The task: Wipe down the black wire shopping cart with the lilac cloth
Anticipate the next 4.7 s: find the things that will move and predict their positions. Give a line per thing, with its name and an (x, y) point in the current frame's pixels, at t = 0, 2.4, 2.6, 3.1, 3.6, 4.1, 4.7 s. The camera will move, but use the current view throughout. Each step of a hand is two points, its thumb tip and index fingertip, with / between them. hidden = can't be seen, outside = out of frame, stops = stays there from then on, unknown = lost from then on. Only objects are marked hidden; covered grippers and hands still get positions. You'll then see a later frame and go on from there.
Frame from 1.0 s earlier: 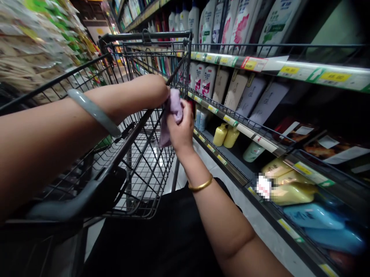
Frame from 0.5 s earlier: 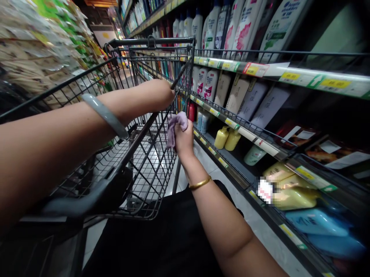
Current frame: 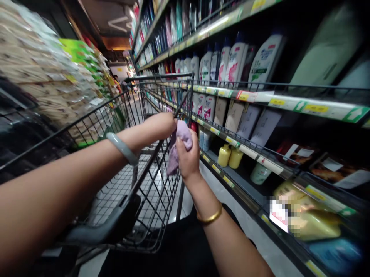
lilac cloth: (180, 142) (164, 160) (163, 157) (159, 158) (137, 174) (146, 166) (155, 161)
black wire shopping cart: (136, 168) hidden (132, 174) (125, 167) (146, 144) (144, 146) (141, 145)
right hand: (179, 140)/(183, 131) (159, 168)/(164, 148) (162, 163)/(165, 145) (153, 169)/(159, 149) (135, 188)/(145, 157) (139, 182)/(148, 156) (146, 170)/(156, 152)

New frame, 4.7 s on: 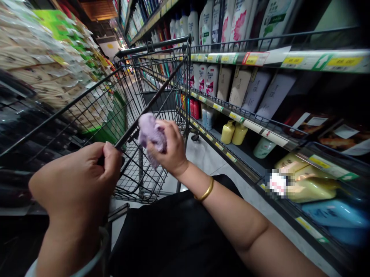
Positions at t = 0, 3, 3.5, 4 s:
lilac cloth: (151, 135) (120, 164) (118, 166) (129, 156)
black wire shopping cart: (133, 119) (129, 125) (133, 127) (136, 130)
left hand: (108, 145)/(102, 168) (76, 157)/(77, 167) unknown
right hand: (143, 144)/(150, 126) (122, 173)/(121, 153) (125, 170)/(120, 154) (126, 162)/(122, 149)

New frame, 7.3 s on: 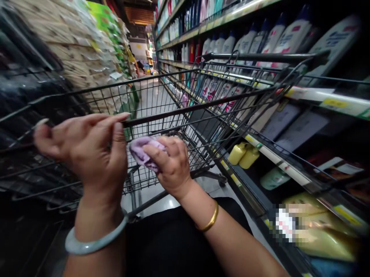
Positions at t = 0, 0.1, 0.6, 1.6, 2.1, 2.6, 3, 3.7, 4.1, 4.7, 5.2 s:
lilac cloth: (146, 152) (148, 156) (156, 147) (172, 143) (164, 152) (162, 144) (163, 143) (154, 165) (167, 155) (195, 140) (179, 148)
black wire shopping cart: (162, 131) (160, 132) (141, 131) (148, 130) (148, 132) (140, 133) (140, 132) (142, 131) (144, 130) (154, 129) (152, 129)
left hand: (120, 129)/(126, 117) (135, 128)/(137, 117) (134, 125)/(134, 119) (154, 124)/(151, 106) (141, 129)/(143, 110) (128, 140)/(128, 145) (131, 144)/(131, 147) (135, 143)/(135, 147) (155, 144)/(154, 148) (169, 145)/(168, 144) (168, 145)/(168, 145)
right hand: (152, 157)/(141, 150) (147, 162)/(138, 158) (166, 151)/(155, 145) (176, 148)/(169, 141) (176, 153)/(165, 146) (167, 152)/(158, 142) (167, 150)/(159, 141) (162, 168)/(153, 162) (177, 158)/(166, 150) (198, 145)/(193, 135) (188, 152)/(180, 143)

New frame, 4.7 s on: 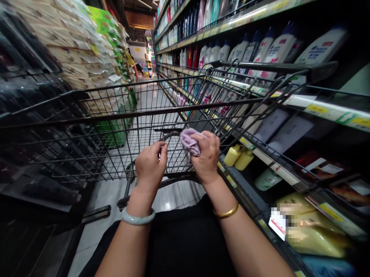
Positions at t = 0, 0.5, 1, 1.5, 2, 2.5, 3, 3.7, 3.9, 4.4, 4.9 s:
lilac cloth: (191, 142) (175, 149) (187, 143) (202, 137) (192, 138) (180, 144) (200, 134) (190, 134) (224, 129) (204, 131) (187, 142)
black wire shopping cart: (151, 131) (150, 131) (151, 131) (156, 128) (158, 127) (161, 125) (160, 125) (157, 127) (159, 128) (160, 127) (165, 125)
left hand: (165, 146)/(165, 146) (165, 146)/(164, 147) (165, 145)/(164, 145) (159, 144)/(159, 145) (153, 143)/(151, 142) (174, 150)/(170, 142) (175, 148)/(169, 147) (173, 149)/(167, 150) (173, 149)/(166, 150) (174, 148)/(165, 150) (169, 148)/(162, 148)
right hand: (193, 146)/(188, 137) (184, 153)/(177, 144) (191, 147)/(185, 137) (203, 140)/(200, 131) (195, 144)/(189, 136) (186, 149)/(180, 141) (197, 140)/(192, 132) (193, 140)/(187, 133) (221, 129)/(223, 121) (205, 137)/(205, 130) (189, 149)/(185, 145)

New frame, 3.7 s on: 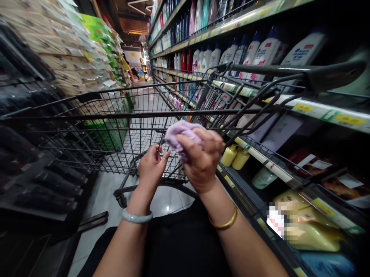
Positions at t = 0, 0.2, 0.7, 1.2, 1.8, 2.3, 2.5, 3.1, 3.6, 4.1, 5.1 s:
lilac cloth: (181, 137) (213, 131) (194, 134) (179, 144) (169, 152) (159, 164) (164, 158) (166, 153) (164, 156) (171, 149) (198, 157)
black wire shopping cart: (151, 131) (153, 131) (155, 131) (159, 129) (156, 127) (155, 126) (156, 127) (153, 127) (152, 128) (150, 127) (155, 119)
left hand: (168, 152)/(162, 153) (168, 152)/(161, 153) (168, 151)/(160, 154) (163, 151)/(157, 151) (157, 153)/(145, 146) (156, 148)/(150, 150) (154, 149)/(150, 150) (161, 156)/(163, 156) (164, 156)/(165, 157) (152, 149)/(156, 153) (169, 154)/(155, 137)
right hand: (184, 143)/(178, 136) (211, 131)/(211, 124) (196, 140)/(195, 133) (181, 152)/(177, 148) (169, 159)/(166, 155) (160, 169)/(158, 167) (163, 165)/(160, 160) (163, 162)/(161, 158) (166, 162)/(163, 160) (169, 161)/(164, 159) (202, 144)/(213, 134)

